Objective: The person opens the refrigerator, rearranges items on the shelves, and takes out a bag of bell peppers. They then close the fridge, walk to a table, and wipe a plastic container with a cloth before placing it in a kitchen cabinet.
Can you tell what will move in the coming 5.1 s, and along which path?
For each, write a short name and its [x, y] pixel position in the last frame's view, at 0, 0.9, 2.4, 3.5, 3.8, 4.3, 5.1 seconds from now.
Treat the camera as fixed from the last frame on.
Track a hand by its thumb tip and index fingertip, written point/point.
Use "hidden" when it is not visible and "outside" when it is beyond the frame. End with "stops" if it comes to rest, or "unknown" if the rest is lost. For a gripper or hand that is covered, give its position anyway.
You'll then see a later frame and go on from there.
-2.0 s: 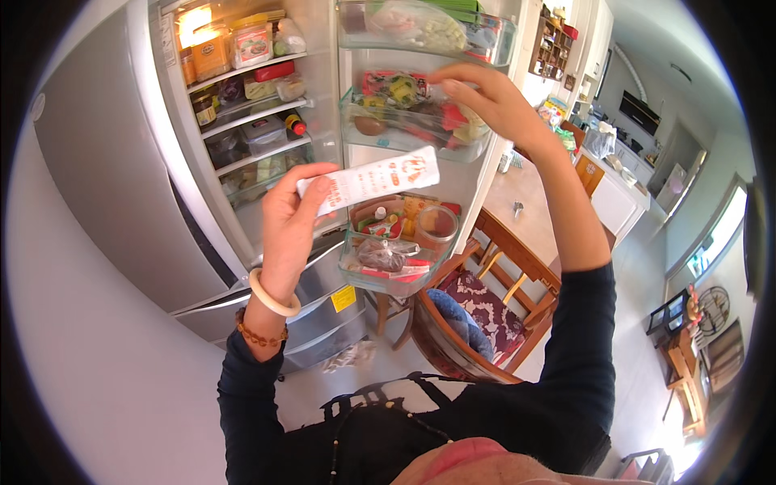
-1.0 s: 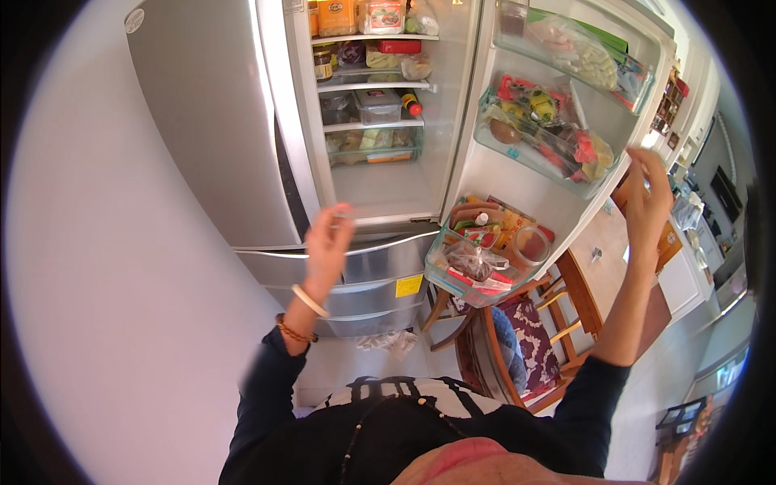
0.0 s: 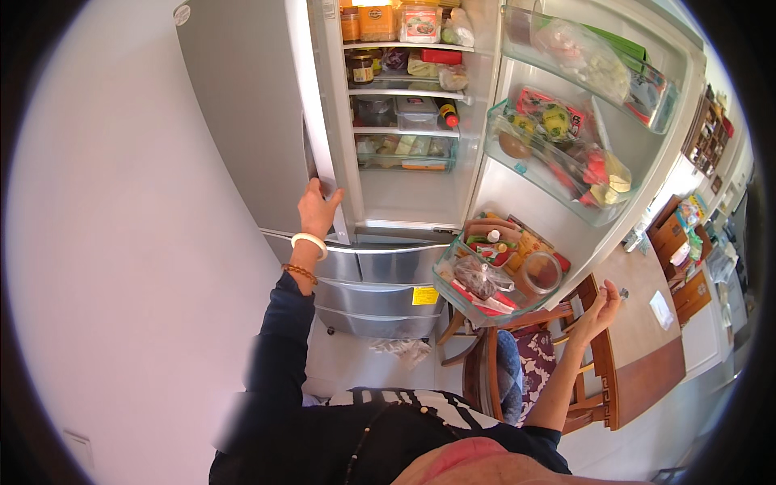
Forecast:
wide fridge door with bins of packets: [570, 179] [571, 176] [578, 194] [552, 192] stops
narrow steel fridge door with egg bin: [261, 121] [213, 170] [201, 167] [197, 182] [187, 183] [177, 198] [194, 188]
left hand: [341, 192]/[323, 194] [239, 274]/[230, 279] [206, 278]/[206, 285] [215, 283]/[212, 278] [214, 291]/[213, 286] [217, 293]/[215, 296] [229, 290]/[223, 288]
right hand: [606, 292]/[608, 283] [605, 268]/[607, 259] [603, 269]/[603, 257] [374, 180]/[373, 178] [380, 108]/[376, 112] [386, 97]/[383, 103] [399, 123]/[397, 126]

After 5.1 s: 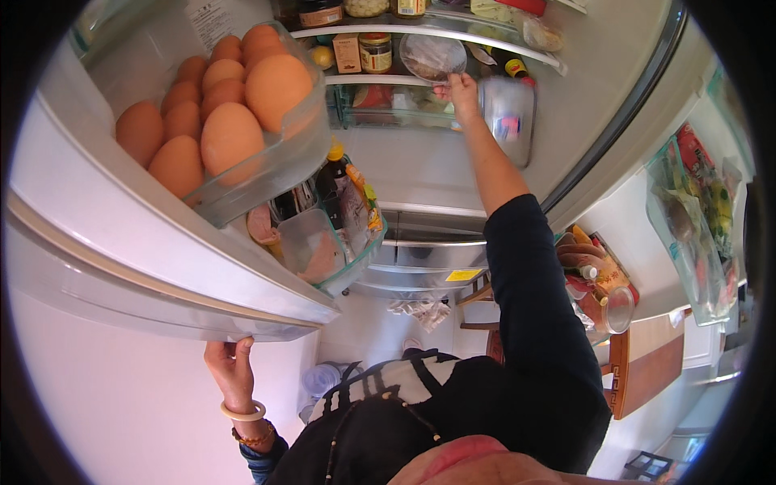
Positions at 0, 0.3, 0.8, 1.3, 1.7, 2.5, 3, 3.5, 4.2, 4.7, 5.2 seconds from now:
narrow steel fridge door with egg bin: [164, 212] [169, 216] [169, 228] [182, 237] [189, 215] [175, 190] [152, 195] [154, 226] [148, 167] [159, 148] [169, 131]
metal bowl covered in plastic wrap: [433, 56] [432, 57] [395, 106] [404, 147] [403, 146] [403, 146] [403, 146] [403, 146] [401, 147] [435, 67] [422, 57]
rectangular lidded plastic container: [507, 119] [507, 119] [507, 119] [507, 119] [507, 119] [490, 134] [448, 56] [433, 62] hidden hidden hidden
left hand: [246, 335]/[237, 328] [244, 336]/[236, 333] [247, 338]/[239, 334] [246, 340]/[240, 337] [246, 333]/[239, 328] [257, 328]/[244, 313] [250, 332]/[240, 325] [253, 340]/[244, 340] [266, 329]/[249, 316] [272, 327]/[255, 314] [284, 321]/[266, 310]
right hand: [449, 73]/[446, 76] [450, 74]/[446, 77] [425, 104]/[424, 107] [426, 133]/[436, 133] [452, 86]/[465, 83] [518, 88]/[519, 98] [480, 38]/[486, 53] [450, 35]/[464, 31] [421, 147]/[427, 154] [456, 72]/[460, 80] [427, 65]/[442, 57]

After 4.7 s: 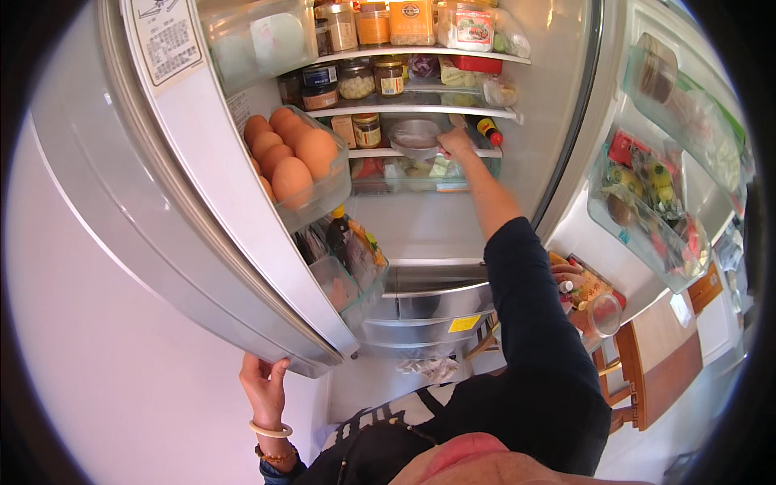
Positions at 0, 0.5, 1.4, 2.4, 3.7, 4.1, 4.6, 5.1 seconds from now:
wide fridge door with bins of packets: [633, 236] [633, 236] [633, 236] [612, 261] [515, 267] [515, 267] hidden hidden
narrow steel fridge door with egg bin: [200, 200] [209, 187] [274, 182] [326, 255] hidden hidden hidden hidden
steel-fronted vegetable drawer: [418, 349] [418, 349] [418, 349] [418, 349] [403, 347] [402, 354] [401, 401] [400, 405]
left hand: [288, 357]/[273, 348] [300, 353]/[283, 345] [358, 290]/[354, 291] [389, 346]/[383, 340] [387, 342]/[397, 343] [392, 356]/[397, 357] [393, 415]/[397, 416] [393, 420]/[398, 421]
right hand: [437, 138]/[441, 145] [412, 136]/[424, 127] [585, 375]/[587, 368] [642, 311]/[637, 303] [473, 426]/[469, 425] [469, 402]/[464, 401] [436, 374]/[433, 375] [429, 364]/[426, 369]

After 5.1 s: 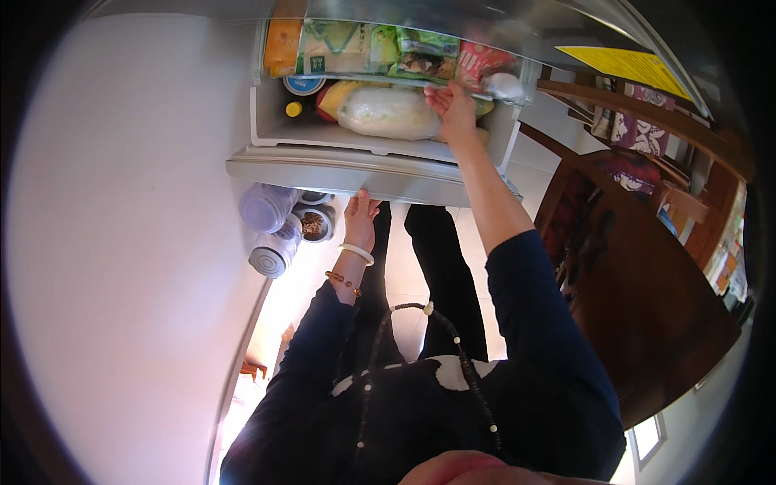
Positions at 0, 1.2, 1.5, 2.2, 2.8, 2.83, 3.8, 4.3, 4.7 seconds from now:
clear bag of bell peppers: hidden [439, 55] [440, 53] [502, 187] [396, 210] [384, 207] [324, 199] stops
bag of green cucumbers: [481, 109] [481, 109] [481, 109] [481, 109] [481, 109] [481, 109] [432, 56] [439, 58] [440, 54]
left hand: [361, 189]/[370, 189] [362, 240]/[369, 237] [377, 242]/[382, 239] [401, 260]/[399, 245] [373, 231]/[374, 203] [360, 229]/[361, 204] [289, 235]/[295, 215] [292, 233]/[298, 211] [292, 233]/[297, 208]
right hand: [449, 82]/[440, 89] [456, 49]/[455, 37] [455, 52]/[455, 46] [549, 197]/[549, 194] [461, 196]/[458, 191] [457, 188]/[455, 181] [445, 68]/[452, 42] [451, 59]/[456, 36] [392, 67]/[405, 47]

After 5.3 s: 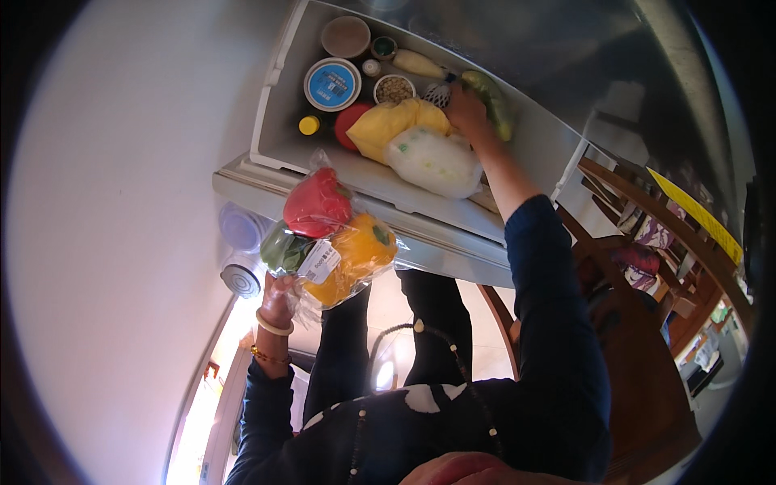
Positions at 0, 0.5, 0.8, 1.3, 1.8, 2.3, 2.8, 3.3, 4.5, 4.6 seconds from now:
cabbage in white plastic bag: [434, 162] [434, 162] [434, 162] [434, 162] [427, 159] [436, 81] [437, 73] stops
mayonnaise bottle with blue cap: [420, 64] [414, 62] [411, 64] [401, 66] [383, 69] stops
right hand: [432, 109]/[453, 89] [428, 72]/[437, 67] [428, 70]/[435, 67] [395, 76]/[404, 56] [430, 185]/[442, 134] [458, 101]/[471, 64] [480, 137]/[480, 128] [476, 195]/[469, 173] [480, 206]/[471, 198] [482, 208]/[473, 200]

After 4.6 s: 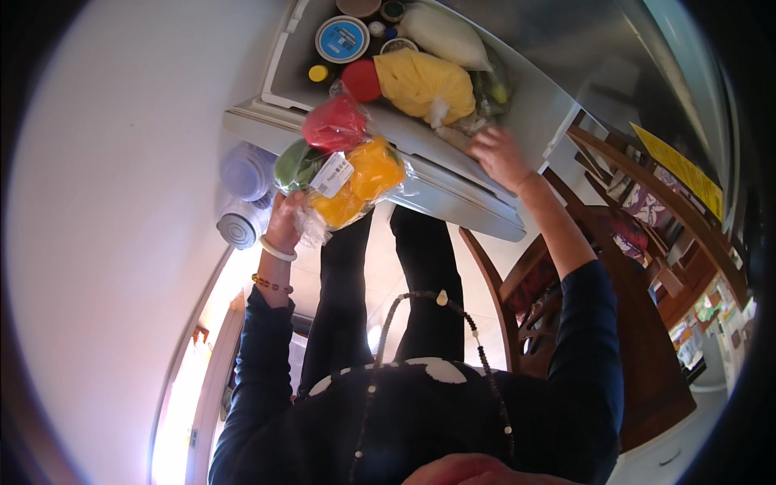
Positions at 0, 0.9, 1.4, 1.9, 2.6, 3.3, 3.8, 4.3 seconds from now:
steel-fronted vegetable drawer: [406, 176] [406, 176] [406, 176] [406, 176] [398, 161] [433, 55] [512, 84] [512, 84]
clear sliding tray of packaged food: hidden [480, 29] [440, 39] [440, 51] [440, 51] hidden hidden hidden
clear bag of bell peppers: [339, 162] [342, 162] [342, 161] [342, 159] [260, 189] [240, 199] [225, 226] [53, 381]
left hand: [296, 197]/[306, 170] [301, 197]/[309, 183] [303, 193]/[312, 182] [305, 197]/[313, 190] [222, 250]/[235, 230] [202, 266]/[219, 240] [207, 308]/[220, 256] [168, 447]/[110, 395]
right hand: [480, 160]/[472, 151] [462, 22]/[471, 7] [438, 62]/[433, 48] [453, 171]/[442, 173] [440, 202]/[432, 187] [507, 89]/[502, 74] [532, 102]/[527, 84] unknown

